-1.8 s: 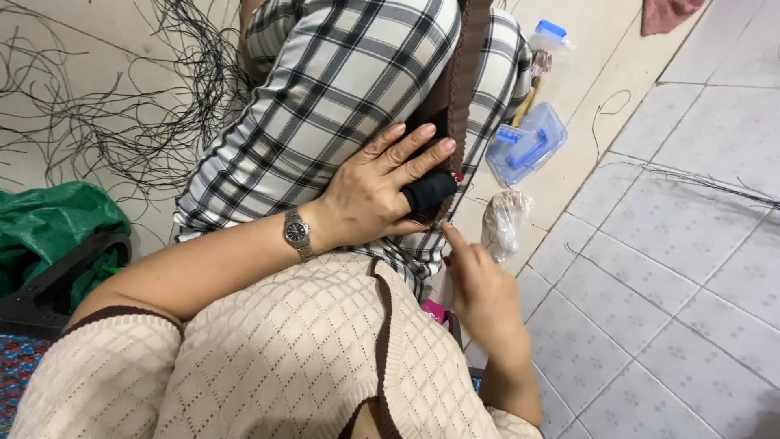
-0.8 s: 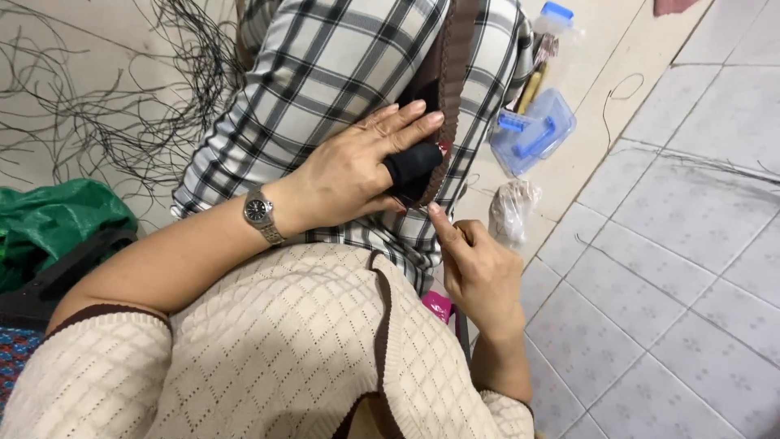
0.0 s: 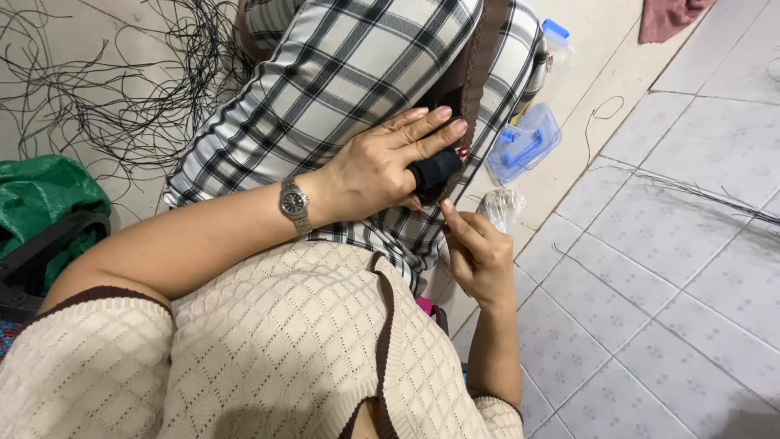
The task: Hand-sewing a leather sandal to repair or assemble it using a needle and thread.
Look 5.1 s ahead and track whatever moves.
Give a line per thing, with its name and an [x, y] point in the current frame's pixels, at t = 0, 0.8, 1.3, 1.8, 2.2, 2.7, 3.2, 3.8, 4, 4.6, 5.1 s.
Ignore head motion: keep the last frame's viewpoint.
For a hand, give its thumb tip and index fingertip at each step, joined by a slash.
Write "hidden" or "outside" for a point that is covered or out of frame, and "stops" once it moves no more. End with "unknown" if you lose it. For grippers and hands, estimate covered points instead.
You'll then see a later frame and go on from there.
brown leather sandal: [467, 85] [482, 109] [482, 109] [469, 116] [466, 113] [458, 108] [458, 108] [452, 104] [461, 107] stops
wooden-handled stitching awl: [453, 224] [450, 246] [444, 229] [476, 276] [480, 252] [409, 255] [559, 290] [456, 220] [446, 248] [407, 274] [455, 233]
dark sewing thread: hidden hidden hidden [433, 245] [441, 238] [413, 234] [512, 250] [408, 215] [411, 230] [398, 227] hidden
left hand: [424, 200]/[421, 179] [395, 215]/[381, 200] [405, 228]/[410, 214] [412, 219]/[424, 202] [413, 213]/[419, 201] [398, 212]/[401, 205] [304, 113]/[282, 113] [384, 226]/[345, 227] [395, 211]/[370, 221] [372, 179]/[379, 192] [388, 204]/[412, 115]
right hand: [457, 238]/[443, 203] [439, 238]/[442, 221] [448, 230]/[444, 216] [441, 265]/[441, 261] [456, 249]/[454, 249] [403, 254]/[404, 239] [574, 286]/[575, 288] [424, 207]/[444, 178] [415, 239]/[417, 240] [400, 284]/[386, 268] [447, 239]/[436, 210]

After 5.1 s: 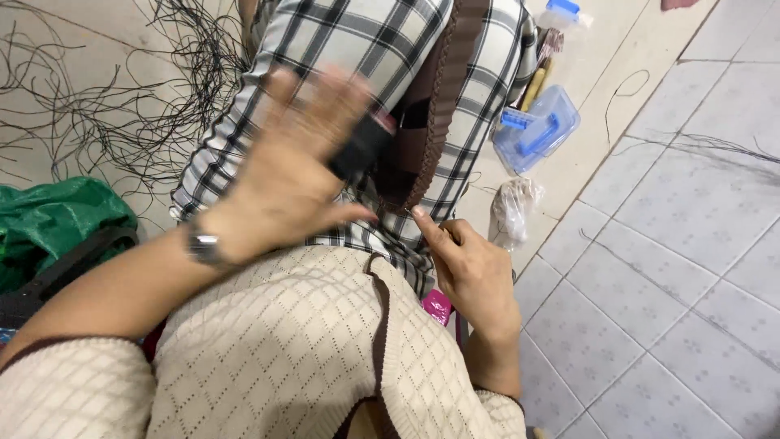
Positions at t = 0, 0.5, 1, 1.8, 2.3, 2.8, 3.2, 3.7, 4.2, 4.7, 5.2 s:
wooden-handled stitching awl: [441, 229] [435, 223] [444, 234] [427, 225] [421, 226] [449, 241] [465, 270] [464, 255] [400, 248] [453, 239] [438, 234]
dark sewing thread: hidden hidden hidden [389, 218] [386, 246] [409, 225] [422, 241] [417, 243] [393, 230] [412, 225] [402, 204]
left hand: [372, 205]/[383, 111] [414, 195]/[406, 157] [404, 205]/[391, 171] [371, 238]/[371, 217] [366, 261]/[395, 239] [379, 228]/[376, 228] [392, 225]/[399, 206] [393, 218]/[398, 198] [360, 215]/[363, 209] [368, 216]/[347, 224] [391, 174]/[373, 186]
right hand: [435, 237]/[417, 207] [436, 235]/[413, 202] [438, 236]/[423, 213] [434, 235]/[423, 217] [428, 230]/[421, 214] [455, 266]/[439, 223] [429, 270]/[434, 264] [435, 258]/[436, 258] [409, 235]/[405, 233] [441, 228]/[451, 209] [411, 216]/[410, 228]

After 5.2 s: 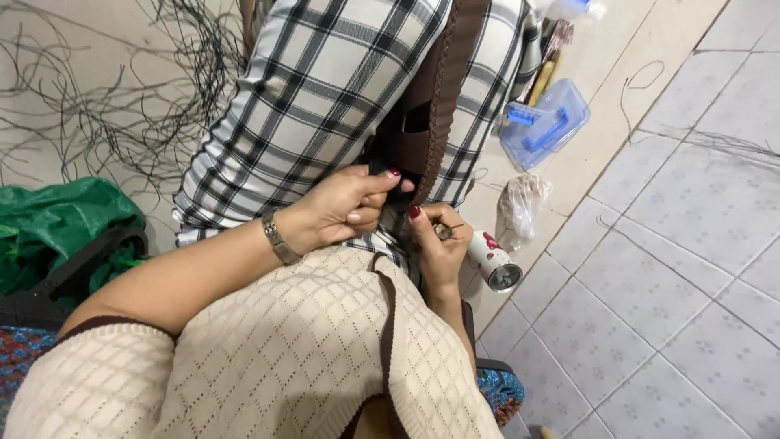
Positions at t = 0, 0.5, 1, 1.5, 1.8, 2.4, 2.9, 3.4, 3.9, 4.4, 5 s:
brown leather sandal: [436, 98] [436, 98] [441, 93] [437, 89] [435, 94] [435, 94] [431, 101] [438, 89] [417, 65] [394, 70] [389, 72]
wooden-handled stitching awl: [440, 230] [451, 248] [449, 234] [436, 220] [430, 211] [457, 228] [473, 265] [491, 224] [454, 231] [375, 217] [375, 212]
dark sewing thread: [405, 200] hidden hidden hidden [391, 212] [408, 211] [430, 230] [438, 212] hidden hidden hidden
left hand: [393, 170]/[375, 182] [130, 43]/[140, 39] [409, 207]/[389, 191] [413, 200]/[387, 177] [374, 232]/[379, 210] [380, 223]/[395, 203] [391, 223]/[396, 186] [399, 218]/[384, 187] [385, 201]/[347, 194] [354, 212]/[317, 208] [348, 208]/[316, 210]
right hand: [413, 212]/[412, 225] [438, 253]/[427, 220] [448, 249]/[428, 198] [433, 222]/[420, 199] [434, 219]/[432, 202] [463, 241]/[439, 214] [463, 269]/[451, 227] [462, 218]/[461, 221] [456, 239]/[454, 202] [379, 218]/[359, 187] [379, 216]/[361, 183]

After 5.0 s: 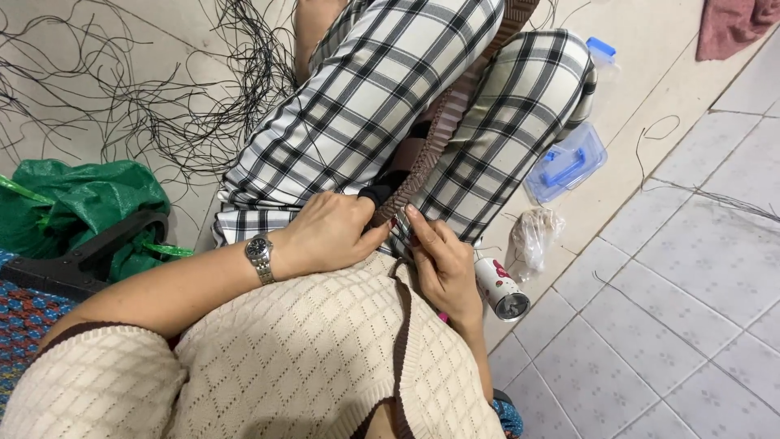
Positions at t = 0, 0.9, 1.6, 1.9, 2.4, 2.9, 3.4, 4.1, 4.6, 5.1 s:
brown leather sandal: [448, 110] [448, 105] [450, 109] [449, 110] [453, 109] [453, 109] [453, 109] [445, 125] [445, 125] [451, 134]
wooden-handled stitching awl: [414, 238] [412, 222] [415, 232] [397, 214] [411, 221] [406, 217] [404, 216] [420, 247] [450, 275] [468, 255]
dark sewing thread: hidden [310, 144] [310, 144] [310, 144] [357, 207] [376, 199] [376, 194] [400, 233] [426, 260] [423, 245]
left hand: [387, 230]/[353, 227] [373, 229]/[350, 221] [375, 229]/[351, 223] [372, 222]/[349, 219] [334, 208]/[309, 202] [359, 199]/[372, 180] [354, 194]/[368, 183] [387, 226]/[375, 209] [408, 227]/[414, 202] [215, 106]/[188, 74]
right hand: [417, 241]/[406, 208] [415, 219]/[388, 197] [413, 232]/[401, 205] [399, 217]/[392, 195] [411, 221]/[412, 204] [405, 219]/[409, 204] [405, 217]/[403, 202] [427, 257]/[408, 222] [443, 283]/[442, 261] [443, 250]/[446, 240]

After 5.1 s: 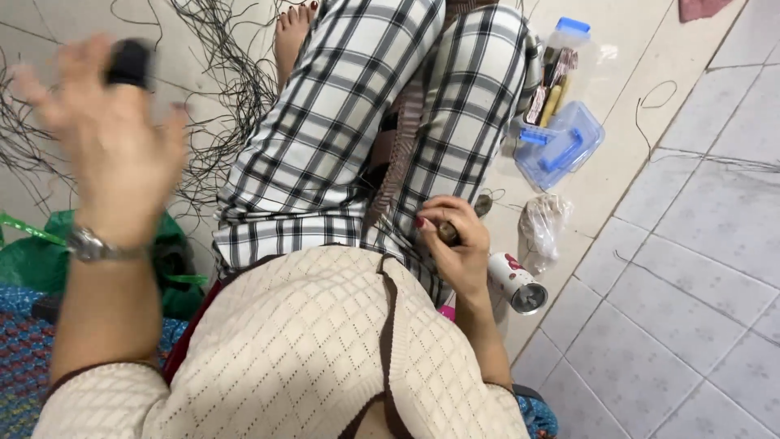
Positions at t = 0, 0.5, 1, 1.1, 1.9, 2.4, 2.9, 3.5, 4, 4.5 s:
brown leather sandal: [409, 116] [407, 114] [400, 105] [406, 96] [405, 93] [409, 93] [402, 94] [402, 94] [402, 94] [402, 102]
wooden-handled stitching awl: [446, 232] [464, 242] [610, 303] [541, 263] [373, 205] [365, 193] [385, 205] [375, 195] [367, 196] [413, 237]
dark sewing thread: [397, 227] [422, 227] hidden hidden hidden hidden [345, 198] [348, 181] [353, 202] hidden
left hand: [184, 123]/[155, 97] [393, 214]/[377, 157] [363, 190]/[345, 164] [366, 198]/[338, 177] [364, 200]/[334, 204] [359, 198]/[331, 202] [320, 202]/[338, 190] [327, 188]/[338, 171] [335, 208]/[347, 188] [352, 182]/[335, 159]
right hand: [420, 231]/[422, 220] [451, 225]/[445, 214] [651, 304]/[675, 287] [539, 273]/[554, 247] [380, 207]/[360, 181] [367, 189]/[354, 172] [384, 203]/[384, 187] [375, 198]/[371, 183] [370, 197]/[366, 182] [417, 250]/[397, 224]

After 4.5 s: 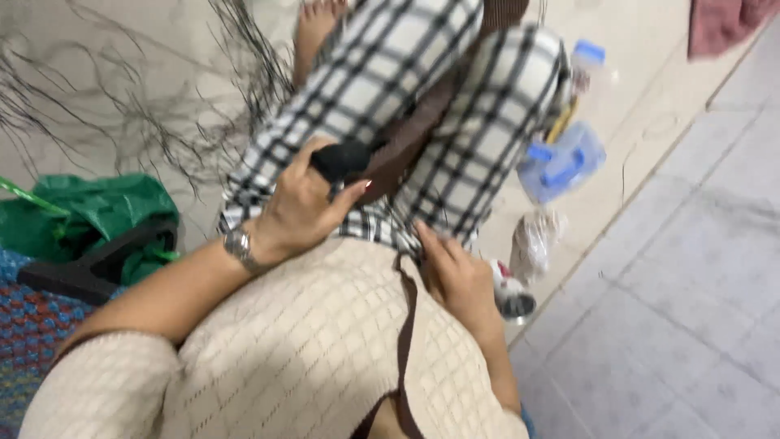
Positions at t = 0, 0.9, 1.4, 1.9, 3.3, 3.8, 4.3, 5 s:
brown leather sandal: [427, 112] [482, 140] [349, 124] hidden [420, 221] [414, 220] [413, 216] [398, 214]
wooden-handled stitching awl: [427, 246] [652, 350] [482, 190] hidden [524, 259] [524, 259] [524, 259] hidden
red thread snips: hidden [615, 172] [615, 172] [602, 178] [604, 335] [596, 334] [610, 342] [665, 430]
left hand: [368, 187]/[353, 163] [406, 183]/[409, 131] [243, 161]/[240, 126] unknown
right hand: [429, 260]/[411, 233] [691, 353]/[716, 341] [483, 193]/[484, 187] [468, 180]/[477, 178] [485, 263]/[505, 249] [479, 256]/[497, 247] [480, 257]/[494, 249] [484, 250]/[497, 243]

